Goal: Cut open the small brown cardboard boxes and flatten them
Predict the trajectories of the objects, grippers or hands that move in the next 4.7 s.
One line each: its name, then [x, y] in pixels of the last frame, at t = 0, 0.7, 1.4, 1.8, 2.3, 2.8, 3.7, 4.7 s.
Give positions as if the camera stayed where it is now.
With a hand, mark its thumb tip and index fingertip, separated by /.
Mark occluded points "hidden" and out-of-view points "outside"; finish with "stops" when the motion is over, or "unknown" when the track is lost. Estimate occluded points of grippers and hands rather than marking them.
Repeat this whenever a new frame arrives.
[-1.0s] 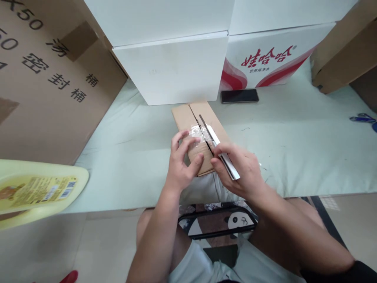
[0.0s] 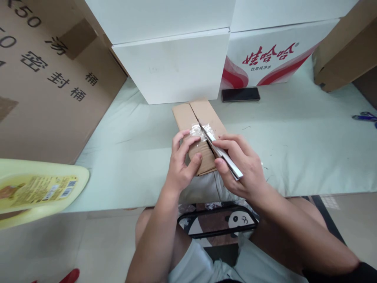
small brown cardboard box: [199, 134] [199, 134] [199, 134] [199, 134] [200, 134] [200, 135] [205, 136] [183, 125]
silver-white utility knife: [224, 155] [224, 159] [227, 161] [232, 166] [236, 168] [244, 172] [271, 133] [241, 132]
left hand: [202, 155]/[200, 140] [202, 156]/[200, 140] [203, 154]/[200, 139] [203, 154]/[200, 139] [202, 153]/[199, 138] [201, 153]/[199, 139] [199, 153]/[198, 139] [160, 143]/[160, 134]
right hand: [215, 159]/[212, 146] [215, 163]/[213, 152] [219, 165]/[215, 156] [223, 167]/[219, 161] [228, 168]/[222, 166] [235, 167]/[226, 169] [264, 133]/[257, 136] [225, 147]/[222, 142]

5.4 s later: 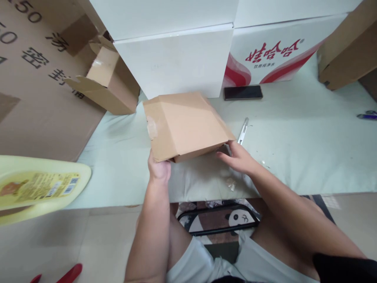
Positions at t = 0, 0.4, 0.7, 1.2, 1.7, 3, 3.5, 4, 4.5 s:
small brown cardboard box: [187, 126] [193, 128] [192, 129] [196, 122] [197, 123] hidden [204, 158] [209, 164] [194, 127]
left hand: [153, 142]/[164, 141] [149, 140]/[156, 137] [148, 141]/[156, 143] [183, 145]/[172, 142] [178, 147]/[169, 141] unknown
right hand: [216, 153]/[213, 143] [215, 151]/[220, 137] [216, 151]/[228, 144] [229, 137]/[235, 133] [238, 132]/[231, 131] [256, 123]/[254, 123] [246, 132]/[234, 129] [231, 143]/[227, 133] [267, 122]/[242, 129]

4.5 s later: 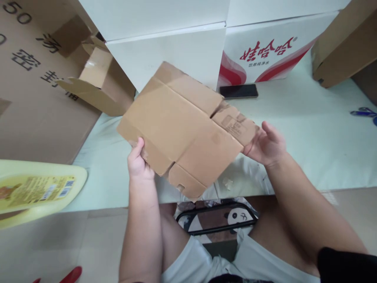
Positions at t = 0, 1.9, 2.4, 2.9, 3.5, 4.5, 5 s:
small brown cardboard box: [184, 127] outside [354, 60] [331, 65] stops
small brown cardboard box with hooked tabs: [102, 82] [102, 82] [102, 82] [102, 82] [102, 82] [146, 139] [182, 156]
left hand: [144, 136]/[144, 135] [143, 135]/[142, 145] [147, 133]/[146, 143] [143, 134]/[142, 148] [107, 144]/[114, 160] unknown
right hand: [260, 121]/[236, 129] [362, 103]/outside unknown

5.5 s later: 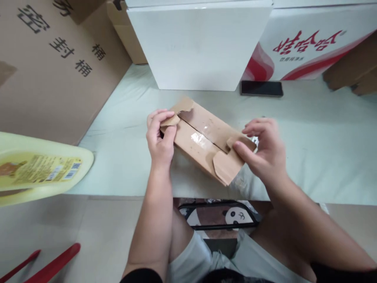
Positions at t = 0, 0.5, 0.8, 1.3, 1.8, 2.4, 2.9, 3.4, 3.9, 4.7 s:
silver-white utility knife: [255, 141] [255, 141] [255, 141] [255, 141] [259, 132] [307, 115] [301, 148] [263, 147] [259, 149] [333, 147]
small brown cardboard box with hooked tabs: [203, 141] [212, 135] [212, 136] [210, 136] [209, 135] [209, 136] [209, 135] [208, 136] [208, 136] [211, 135]
left hand: [173, 125]/[174, 116] [184, 128]/[182, 120] [183, 129]/[182, 120] [231, 156]/[196, 115] [226, 155]/[200, 122] [224, 151]/[200, 122] [224, 150]/[200, 121] [226, 150]/[199, 121] [225, 149]/[200, 122] [224, 146]/[198, 121]
right hand: [236, 141]/[240, 137] [248, 129]/[249, 125] [246, 130]/[241, 129] [246, 131]/[240, 129] [252, 138]/[252, 132] [297, 115]/[282, 102] [279, 142]/[275, 134] [249, 148]/[247, 146] [246, 149]/[243, 148] [317, 136]/[309, 139]

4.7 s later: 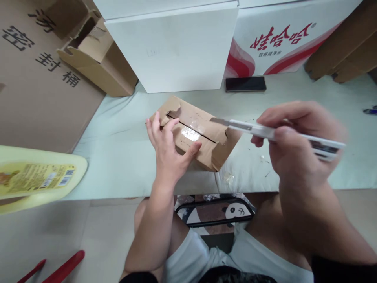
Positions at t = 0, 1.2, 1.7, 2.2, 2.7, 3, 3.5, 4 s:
silver-white utility knife: [277, 135] [244, 133] [242, 134] [238, 129] [260, 118] [235, 134] [251, 125] [248, 125]
small brown cardboard box with hooked tabs: [196, 134] hidden [189, 132] [191, 128] [190, 128] [193, 127] [194, 124] [186, 123]
right hand: [268, 127]/[261, 130] [233, 130]/[229, 128] [226, 130]/[221, 128] [226, 133]/[216, 129] [254, 115]/[252, 111] [224, 131]/[218, 126] [233, 137]/[225, 133] [229, 144]/[225, 143]

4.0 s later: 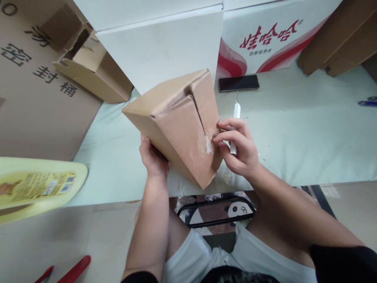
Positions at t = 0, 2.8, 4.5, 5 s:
silver-white utility knife: [236, 126] [249, 197] [239, 194] [245, 199]
left hand: [148, 135]/[159, 128] [189, 166]/[165, 138] [191, 167]/[167, 138] [192, 167]/[166, 138]
right hand: [221, 144]/[215, 144] [233, 187]/[234, 196] [226, 186]/[228, 191] [233, 190]/[235, 201]

